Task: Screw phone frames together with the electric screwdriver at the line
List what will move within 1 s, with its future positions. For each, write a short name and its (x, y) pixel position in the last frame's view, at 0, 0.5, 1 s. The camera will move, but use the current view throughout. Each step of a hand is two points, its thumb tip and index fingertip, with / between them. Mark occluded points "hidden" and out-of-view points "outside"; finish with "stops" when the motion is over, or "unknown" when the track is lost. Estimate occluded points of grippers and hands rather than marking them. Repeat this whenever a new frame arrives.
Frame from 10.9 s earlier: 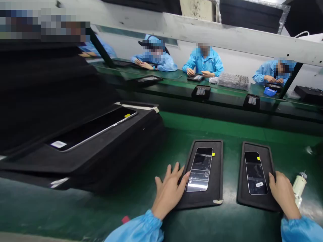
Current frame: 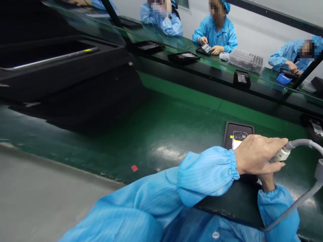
white electric screwdriver: (277, 153) (270, 152) (286, 166)
left hand: (284, 166)/(289, 143) (280, 163)/(279, 144) (267, 151)/(266, 133)

